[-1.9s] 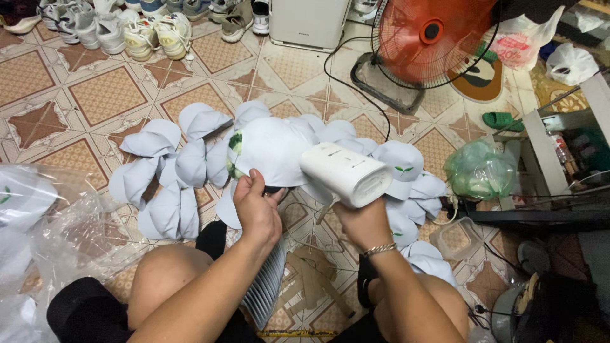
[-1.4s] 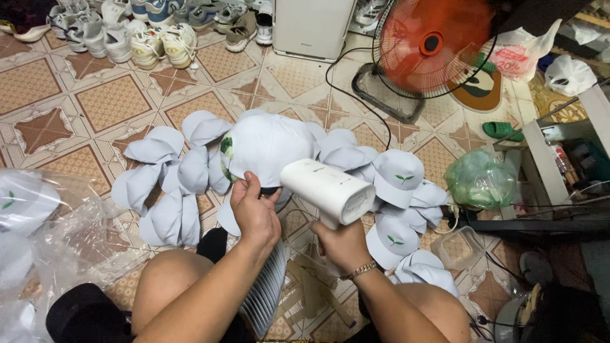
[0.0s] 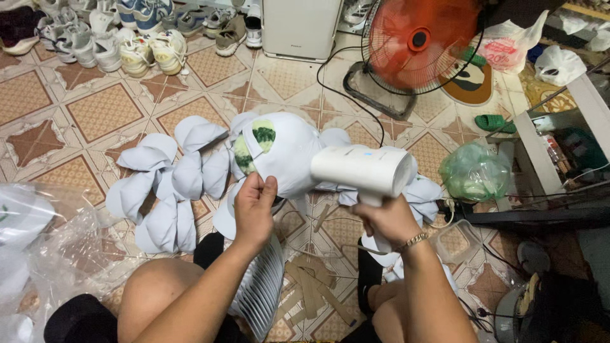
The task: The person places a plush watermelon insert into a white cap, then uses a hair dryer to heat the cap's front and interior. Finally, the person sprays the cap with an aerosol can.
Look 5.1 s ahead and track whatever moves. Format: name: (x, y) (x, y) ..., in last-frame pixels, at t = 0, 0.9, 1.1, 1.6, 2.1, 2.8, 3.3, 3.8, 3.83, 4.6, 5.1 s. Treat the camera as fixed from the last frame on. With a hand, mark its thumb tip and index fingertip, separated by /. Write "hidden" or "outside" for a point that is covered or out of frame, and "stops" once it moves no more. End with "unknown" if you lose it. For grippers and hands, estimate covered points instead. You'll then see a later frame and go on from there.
white cap with green sprout logo: (283, 155) (301, 165) (300, 168) (299, 174) (296, 177) (295, 177) (313, 216) (295, 214) (295, 215) (278, 177) (313, 224)
plush watermelon: (254, 143) (271, 144) (277, 149) (278, 153) (279, 153) (276, 152) (301, 146) (300, 148) (299, 149) (301, 120) (296, 175)
white handheld steamer dryer: (362, 171) (381, 165) (365, 186) (368, 172) (356, 192) (357, 188) (398, 157) (379, 171) (377, 171) (396, 173) (438, 165)
left hand: (272, 178)/(269, 196) (274, 182)/(275, 195) (282, 186)/(269, 202) (283, 188)/(267, 204) (282, 189)/(268, 204) (277, 186)/(264, 202) (261, 171)/(265, 180) (259, 165)/(266, 170) (259, 164)/(266, 170) (237, 168)/(248, 159) (253, 186)/(286, 163)
right hand: (352, 208)/(360, 201) (372, 212)/(377, 203) (365, 219)/(368, 203) (365, 216)/(369, 203) (366, 218)/(366, 192) (364, 221)/(367, 202) (377, 179)/(362, 176) (349, 202)/(355, 197) (349, 202)/(355, 196) (358, 201)/(367, 196) (385, 198)/(405, 186)

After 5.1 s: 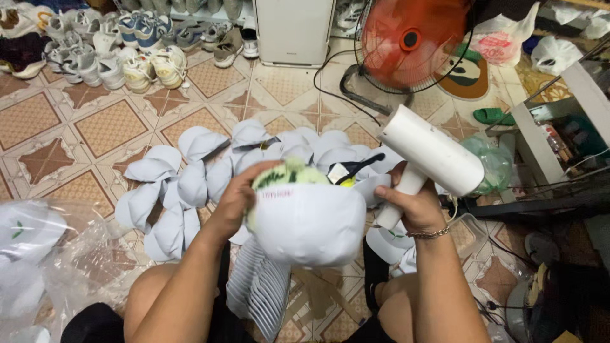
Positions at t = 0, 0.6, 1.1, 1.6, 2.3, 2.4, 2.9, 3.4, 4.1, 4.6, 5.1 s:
white cap with green sprout logo: (308, 222) (325, 220) (282, 181) (277, 175) (278, 174) (282, 177) (279, 169) (275, 172) (267, 167) (268, 162) (276, 172)
plush watermelon: (289, 175) (287, 187) (249, 172) (248, 173) (250, 171) (252, 171) (250, 173) (238, 170) (225, 173) (224, 170) (236, 174)
white handheld steamer dryer: (429, 156) (413, 149) (342, 185) (337, 187) (336, 188) (342, 178) (328, 194) (345, 177) (337, 186) (311, 224) (348, 199)
left hand: (245, 188)/(280, 164) (293, 212)/(296, 184) (270, 173)/(242, 158) (266, 174)/(242, 156) (267, 173)/(243, 156) (268, 174)/(242, 156) (268, 175)/(245, 157) (255, 172)/(233, 157) (240, 168)/(222, 162) (240, 168)/(223, 160) (250, 178)/(235, 167)
right hand: (379, 193)/(398, 179) (375, 176)/(386, 167) (338, 218)/(341, 196) (340, 216)/(340, 197) (338, 221)/(336, 198) (341, 215)/(338, 193) (336, 220)/(334, 200) (342, 216)/(344, 200) (333, 225)/(331, 207) (324, 233)/(320, 208) (351, 229)/(346, 206)

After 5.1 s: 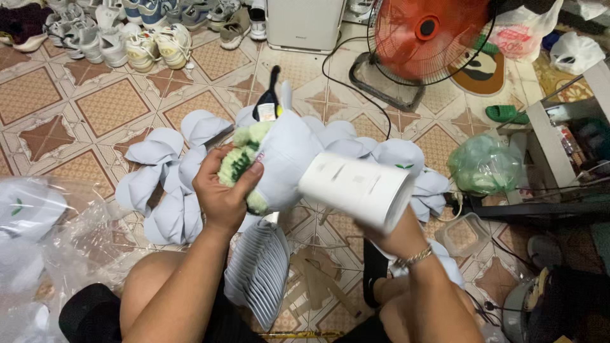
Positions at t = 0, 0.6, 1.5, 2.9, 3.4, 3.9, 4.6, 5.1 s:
white cap with green sprout logo: (285, 160) (286, 201) (292, 214) (291, 214) (285, 203) (285, 190) (282, 178) (283, 193)
plush watermelon: (243, 160) (263, 179) (271, 187) (265, 181) (256, 174) (250, 169) (233, 159) hidden
white handheld steamer dryer: (356, 191) (356, 200) (360, 187) (363, 183) (361, 206) (359, 189) (384, 153) (396, 152)
left hand: (257, 165)/(243, 153) (273, 193)/(264, 169) (279, 201)/(272, 177) (274, 194)/(267, 171) (267, 186)/(259, 170) (261, 175)/(253, 165) (246, 163)/(242, 150) (233, 153)/(254, 152)
right hand: (358, 222)/(355, 199) (362, 226)/(361, 205) (367, 227)/(364, 212) (371, 226)/(368, 209) (372, 231)/(365, 203) (366, 228)/(359, 202) (370, 192)/(377, 178) (372, 191)/(371, 174)

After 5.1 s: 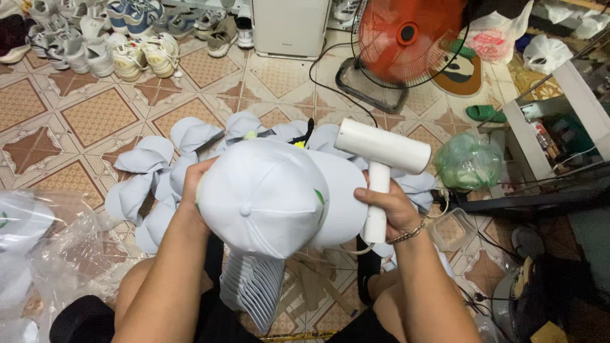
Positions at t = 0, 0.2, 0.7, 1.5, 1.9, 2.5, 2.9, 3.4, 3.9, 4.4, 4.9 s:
white cap with green sprout logo: (274, 197) (275, 163) (281, 132) (297, 163) (301, 164) (299, 165) (285, 161) (274, 160) (251, 155) (256, 153) (258, 154)
white handheld steamer dryer: (382, 155) (392, 160) (364, 184) (405, 171) (399, 171) (396, 178) (381, 181) (364, 174) (377, 160) (343, 175) (351, 171)
left hand: (224, 159)/(245, 159) (206, 155)/(236, 146) (297, 197)/(283, 158) (204, 189)/(264, 160) (264, 212)/(279, 184) (277, 203)/(288, 183) (261, 206)/(277, 175) (272, 183)/(276, 166) (266, 178)/(274, 163) (281, 180)/(283, 172) (282, 184)/(284, 176)
right hand: (360, 193)/(360, 177) (357, 184)/(364, 175) (320, 195)/(336, 192) (356, 171)/(367, 177) (352, 178)/(363, 180) (350, 176)/(362, 183) (334, 182)/(342, 187) (325, 187)/(329, 186) (341, 181)/(348, 183) (335, 202)/(341, 191) (340, 194)/(346, 185)

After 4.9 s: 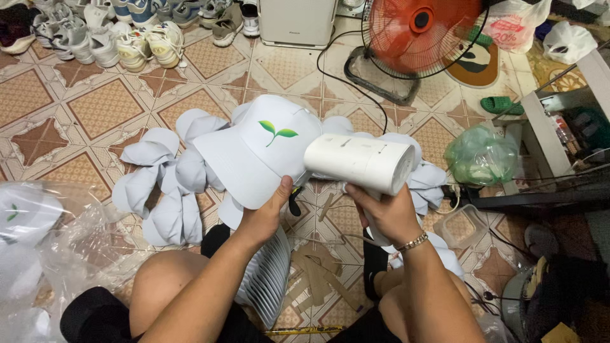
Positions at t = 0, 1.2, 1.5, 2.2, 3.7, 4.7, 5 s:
left hand: (288, 179)/(289, 170) (289, 182)/(291, 173) (289, 182)/(291, 174) (288, 180)/(291, 173) (288, 186)/(292, 175) (293, 189)/(299, 180) (297, 192)/(302, 184)

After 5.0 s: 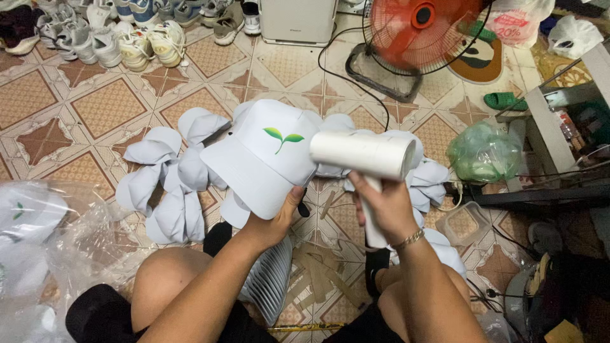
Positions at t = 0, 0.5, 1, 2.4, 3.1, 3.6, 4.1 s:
white cap with green sprout logo: (264, 155) (262, 155) (263, 154) (262, 163) (309, 177) (320, 167) (279, 145)
white handheld steamer dryer: (363, 158) (359, 162) (365, 159) (389, 156) (402, 145) (426, 140) (380, 147)
left hand: (300, 188)/(304, 180) (296, 187)/(302, 180) (297, 188)/(302, 179) (279, 169)/(278, 171) (320, 258)/(320, 240) (284, 208)/(290, 177) (286, 191)/(280, 163)
right hand: (351, 181)/(353, 182) (351, 182)/(353, 175) (355, 184)/(361, 174) (369, 180)/(391, 175) (383, 156)/(361, 148) (393, 157)/(392, 151) (365, 164)/(366, 156)

